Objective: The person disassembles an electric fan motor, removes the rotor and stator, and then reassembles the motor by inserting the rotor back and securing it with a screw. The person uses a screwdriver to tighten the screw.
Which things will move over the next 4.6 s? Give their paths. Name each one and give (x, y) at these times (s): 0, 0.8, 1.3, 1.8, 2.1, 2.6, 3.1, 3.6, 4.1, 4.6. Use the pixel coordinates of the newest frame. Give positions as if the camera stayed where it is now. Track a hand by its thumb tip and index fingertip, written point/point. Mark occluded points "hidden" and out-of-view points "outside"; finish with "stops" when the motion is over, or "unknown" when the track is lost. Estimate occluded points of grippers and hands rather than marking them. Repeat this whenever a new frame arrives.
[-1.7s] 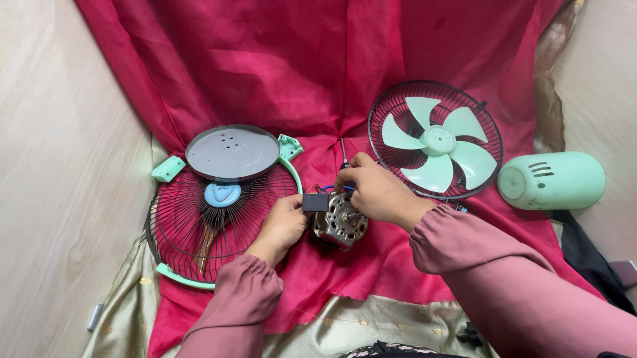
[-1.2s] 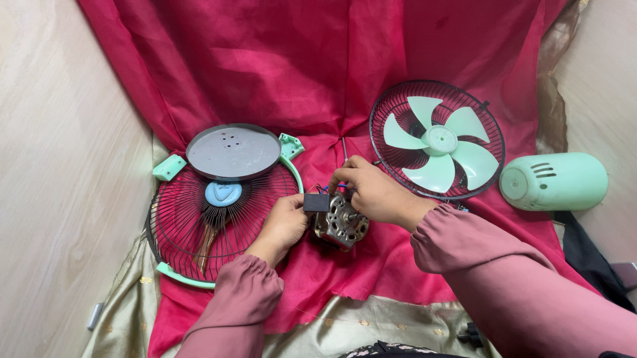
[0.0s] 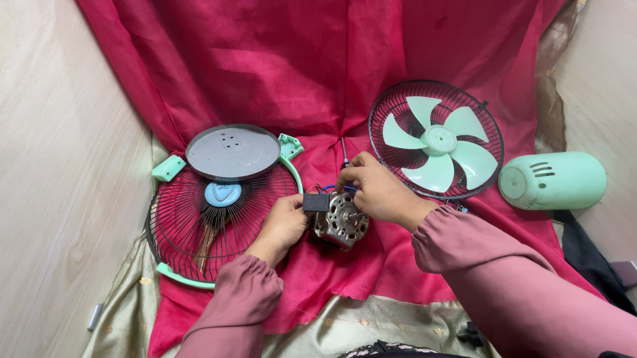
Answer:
right hand: (361, 197)/(337, 189) (363, 199)/(334, 184) (362, 201)/(337, 190) (362, 203)/(333, 192) (364, 202)/(336, 189) (358, 198)/(333, 191) (332, 193)/(338, 187) (329, 195)/(353, 186) (334, 190)/(345, 191) (326, 197)/(331, 192)

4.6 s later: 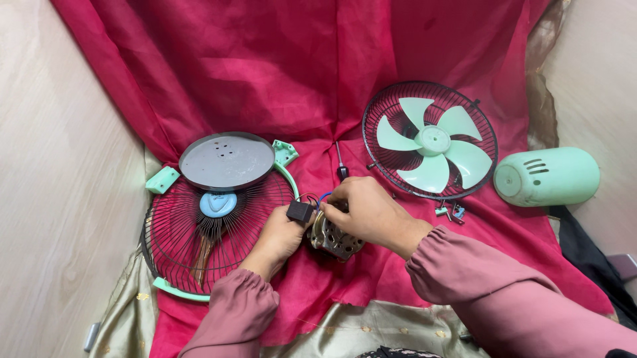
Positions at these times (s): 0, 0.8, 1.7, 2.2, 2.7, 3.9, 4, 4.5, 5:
right hand: (323, 207)/(328, 201) (331, 200)/(334, 199) (334, 203)/(342, 204) (334, 205)/(346, 203) (333, 203)/(339, 199) (335, 204)/(338, 202) (334, 204)/(338, 202) (335, 204)/(342, 203) (334, 205)/(336, 201)

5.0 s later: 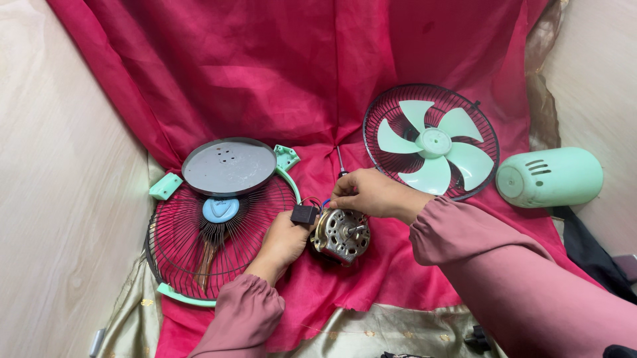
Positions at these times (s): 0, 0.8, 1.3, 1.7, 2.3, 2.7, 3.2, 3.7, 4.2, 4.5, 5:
right hand: (333, 207)/(336, 202) (333, 207)/(337, 201) (333, 206)/(338, 200) (333, 205)/(346, 210) (333, 205)/(340, 203) stops

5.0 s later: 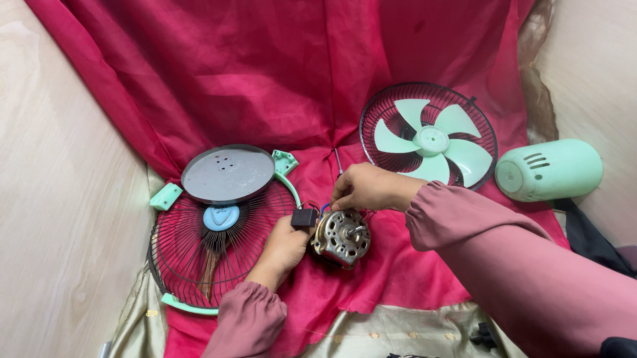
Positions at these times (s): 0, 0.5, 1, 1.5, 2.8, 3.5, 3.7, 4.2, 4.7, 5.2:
left hand: (317, 227)/(323, 229) (312, 230)/(320, 222) (311, 231)/(320, 225) (310, 229)/(317, 227) (306, 231)/(311, 226) (309, 229)/(310, 225) (308, 232)/(311, 224) (311, 232)/(317, 223) (305, 236)/(311, 220) (303, 235)/(310, 216)
right hand: (336, 210)/(335, 206) (327, 210)/(333, 203) (326, 210)/(329, 201) (328, 209)/(335, 201) (331, 205)/(337, 201) (330, 206)/(331, 200) (327, 209)/(340, 207) (328, 206)/(325, 190) (328, 206)/(326, 182) (324, 206)/(324, 182)

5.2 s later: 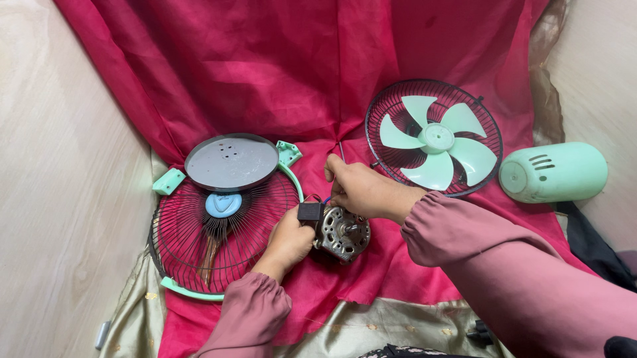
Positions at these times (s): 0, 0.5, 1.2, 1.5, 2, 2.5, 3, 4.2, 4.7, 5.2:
left hand: (309, 229)/(316, 210) (309, 228)/(317, 211) (311, 228)/(319, 216) (309, 228)/(318, 219) (312, 223)/(319, 215) (312, 225)/(322, 208) (324, 208)/(336, 217) (348, 217)/(337, 193) (349, 228)/(329, 193) (345, 225)/(327, 196)
right hand: (331, 201)/(333, 177) (332, 200)/(336, 176) (334, 203)/(332, 176) (333, 202)/(335, 196) (334, 204)/(338, 197) (334, 203)/(340, 202) (344, 221)/(339, 205) (352, 225)/(343, 199) (353, 225)/(343, 200) (352, 225)/(339, 190)

